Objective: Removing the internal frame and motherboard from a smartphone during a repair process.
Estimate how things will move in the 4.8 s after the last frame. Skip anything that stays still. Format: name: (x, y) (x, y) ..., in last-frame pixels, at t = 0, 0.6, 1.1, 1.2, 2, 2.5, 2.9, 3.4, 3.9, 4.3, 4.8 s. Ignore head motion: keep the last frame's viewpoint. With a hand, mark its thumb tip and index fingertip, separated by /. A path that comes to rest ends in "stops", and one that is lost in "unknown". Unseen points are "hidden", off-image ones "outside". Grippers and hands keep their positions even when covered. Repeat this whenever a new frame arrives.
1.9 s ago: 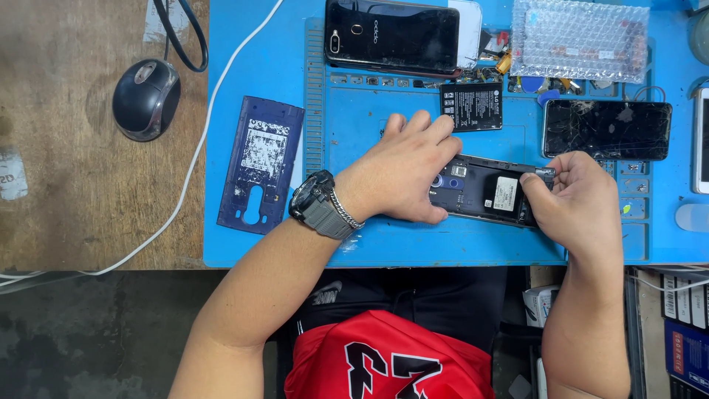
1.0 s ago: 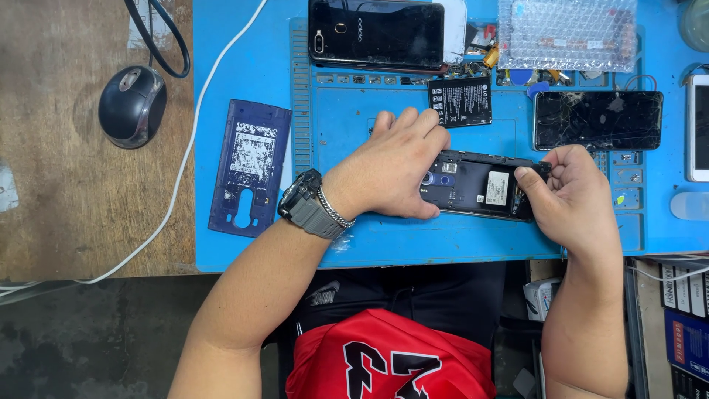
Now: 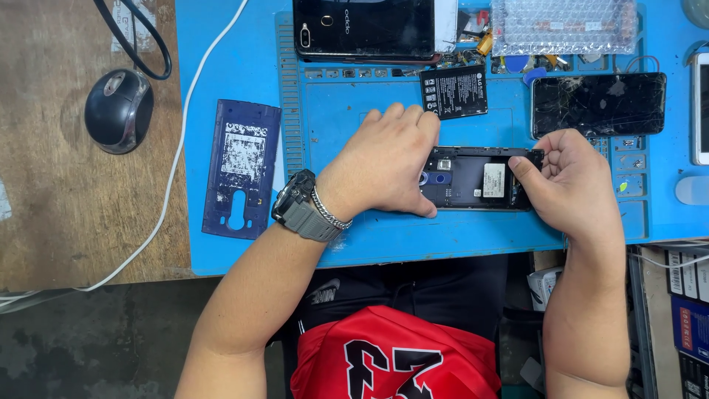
black internal phone frame: (452, 178) (453, 186) (452, 192) stops
left hand: (433, 221)/(423, 148) (453, 166)/(423, 148) (449, 173)/(427, 160) (448, 172)/(428, 163) (452, 178)/(429, 166) (445, 233)/(429, 173) (444, 234)/(431, 171) (444, 233)/(430, 171) (442, 200)/(423, 169) (436, 177)/(430, 164) (423, 171)/(432, 169)
right hand: (517, 160)/(536, 154) (517, 161)/(535, 153) (515, 162)/(533, 155) (515, 163)/(532, 157) (520, 161)/(531, 156) (521, 160)/(530, 156) (521, 160)/(531, 156) (518, 166)/(534, 153) (530, 200)/(547, 152) (449, 230)/(458, 198) (448, 227)/(456, 198)

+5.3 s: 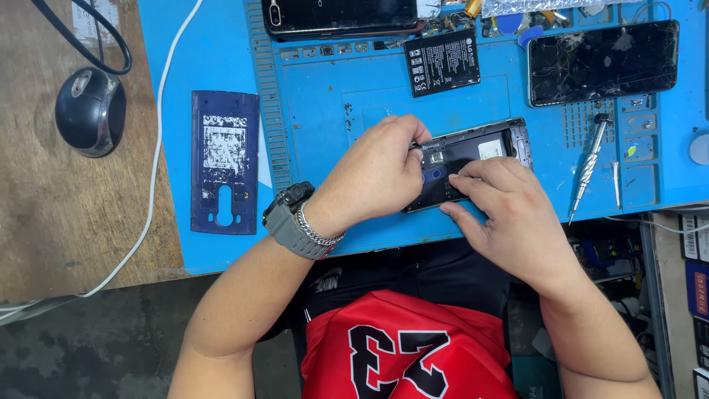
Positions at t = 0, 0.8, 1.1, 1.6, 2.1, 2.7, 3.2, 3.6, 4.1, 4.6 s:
opened smartphone body: (463, 165) (462, 166) (467, 165) (469, 158) (486, 153) (417, 169) (407, 188) (404, 193) (404, 187) (406, 184)
black internal phone frame: (444, 171) (443, 169) (446, 169) (446, 162) (482, 133) (421, 163) (419, 179) (414, 182) (418, 180) (422, 175)
left hand: (412, 152)/(423, 152) (410, 141)/(423, 150) (424, 157)/(424, 143) (423, 172)/(454, 126) (424, 107)/(440, 51) (348, 80)/(462, 68) (379, 99)/(486, 115) (381, 107)/(476, 137) (406, 89)/(481, 110) (408, 86)/(476, 112)
right hand: (441, 208)/(449, 180) (442, 209)/(449, 177) (452, 206)/(451, 176) (455, 165)/(454, 121) (504, 119)/(519, 97) (452, 158)/(473, 143) (438, 150)/(465, 141) (409, 158)/(432, 156) (424, 141)/(450, 151) (428, 133)/(456, 147)

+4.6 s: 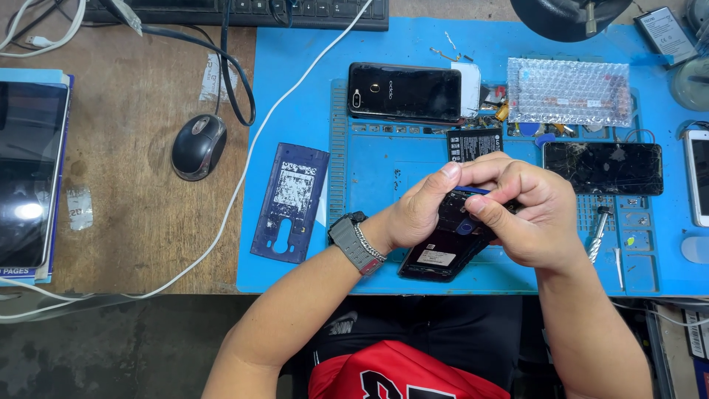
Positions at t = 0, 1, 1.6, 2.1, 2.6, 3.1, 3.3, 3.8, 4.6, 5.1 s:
left hand: (459, 164)/(507, 189) (460, 166)/(514, 199) (452, 162)/(513, 176) (457, 164)/(515, 172) (457, 154)/(507, 173) (457, 156)/(510, 171) (456, 157)/(506, 167) (456, 155)/(501, 179) (449, 150)/(507, 188) (454, 152)/(508, 191)
right hand: (470, 200)/(492, 213) (478, 201)/(495, 214) (466, 196)/(486, 209) (476, 204)/(492, 215) (475, 186)/(496, 203) (473, 190)/(491, 210) (474, 193)/(490, 218) (471, 196)/(482, 200) (464, 224)/(471, 215) (467, 214)/(506, 187)

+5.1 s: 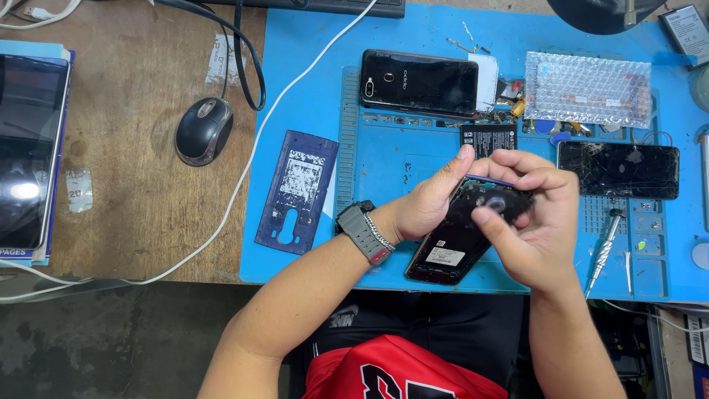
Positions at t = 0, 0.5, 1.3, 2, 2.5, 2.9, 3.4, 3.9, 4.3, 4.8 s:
black internal phone frame: (476, 222) (475, 219) (477, 233) (479, 237) (477, 240) (516, 248) (517, 231) (622, 214) (618, 228) (616, 229)
left hand: (472, 147)/(525, 189) (474, 152)/(521, 188) (469, 144)/(514, 186) (472, 144)/(519, 185) (474, 146)/(517, 193) (473, 153)/(524, 186) (471, 142)/(519, 179) (478, 164)/(475, 165) (473, 194)/(455, 169) (470, 196)/(448, 176)
right hand: (481, 212)/(525, 185) (480, 202)/(511, 183) (489, 226)/(493, 225) (498, 226)/(500, 230) (498, 232)/(495, 232) (540, 234)/(518, 222) (541, 210)/(505, 188) (625, 190)/(604, 195) (629, 176)/(589, 203) (626, 174)/(587, 204)

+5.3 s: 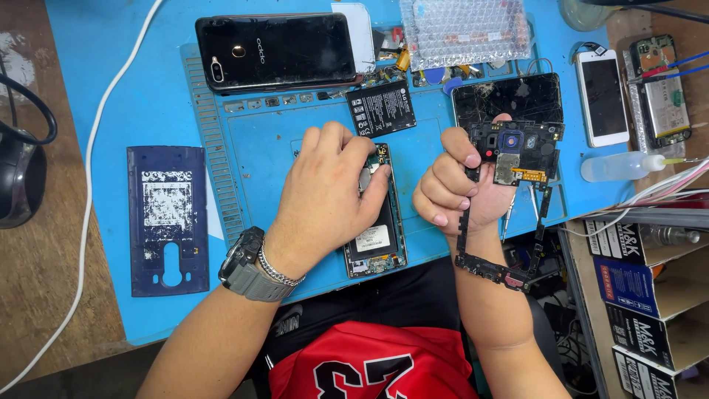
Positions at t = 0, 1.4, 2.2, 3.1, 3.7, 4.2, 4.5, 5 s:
black internal phone frame: (508, 181) (420, 103) (410, 84) (373, 73) stops
left hand: (380, 169)/(370, 153) (363, 139)/(373, 147) (354, 127)/(365, 133) (337, 113)/(346, 107) (335, 112)/(346, 113) stops
right hand: (509, 126)/(475, 162) (428, 138)/(423, 136) (436, 138)/(423, 136) (393, 172)/(388, 161) (405, 163)/(399, 153) stops

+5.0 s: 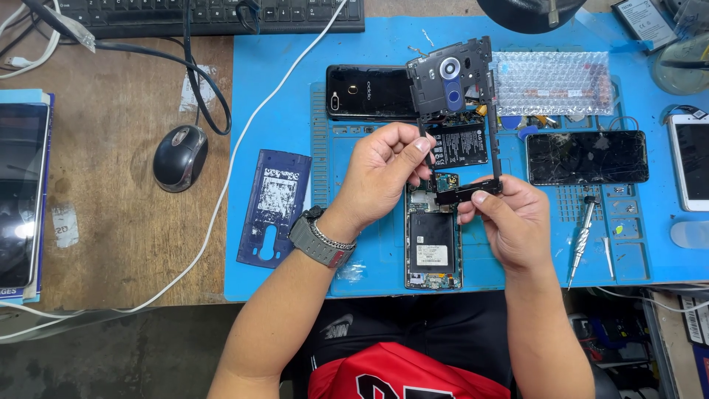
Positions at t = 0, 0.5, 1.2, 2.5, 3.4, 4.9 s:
black internal phone frame: (455, 110) (458, 110) (461, 110) (445, 129) (464, 121) (459, 120)
left hand: (424, 142)/(432, 143) (432, 156)/(435, 143) (432, 152)/(435, 134) (446, 180)/(457, 167) (453, 181)/(463, 184) (454, 182)/(460, 183)
right hand: (475, 195)/(470, 188) (479, 195)/(473, 188) (479, 193)/(474, 184) (466, 199)/(473, 192) (480, 196)/(470, 202) (480, 193)/(471, 199)

